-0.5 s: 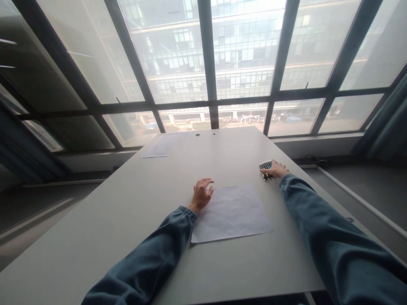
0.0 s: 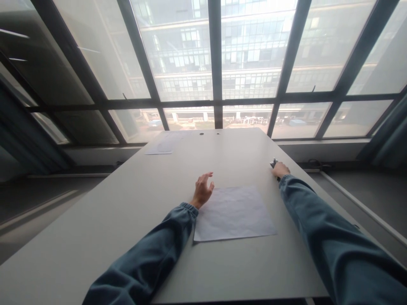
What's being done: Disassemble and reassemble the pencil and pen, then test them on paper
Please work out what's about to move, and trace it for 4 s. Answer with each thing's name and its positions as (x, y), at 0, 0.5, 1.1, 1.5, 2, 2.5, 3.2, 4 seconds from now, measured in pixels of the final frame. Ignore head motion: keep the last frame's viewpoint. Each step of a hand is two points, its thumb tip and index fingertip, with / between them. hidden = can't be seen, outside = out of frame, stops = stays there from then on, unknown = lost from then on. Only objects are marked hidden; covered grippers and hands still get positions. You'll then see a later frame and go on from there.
bunch of pens and pencils: (276, 168) (199, 165) (152, 184) (153, 185) (150, 181) (152, 185) stops
left hand: (211, 183)/(213, 173) (206, 171)/(204, 162) (164, 186)/(164, 179) (165, 183)/(169, 180) (155, 185)/(150, 179) (159, 189)/(147, 183) (146, 186)/(145, 187) (166, 189)/(153, 177)
right hand: (272, 172)/(277, 167) (196, 171)/(198, 167) (153, 191)/(154, 181) (155, 196)/(154, 188) (173, 195)/(174, 189) (189, 191)/(189, 186) (197, 190)/(197, 186) (204, 192)/(203, 189)

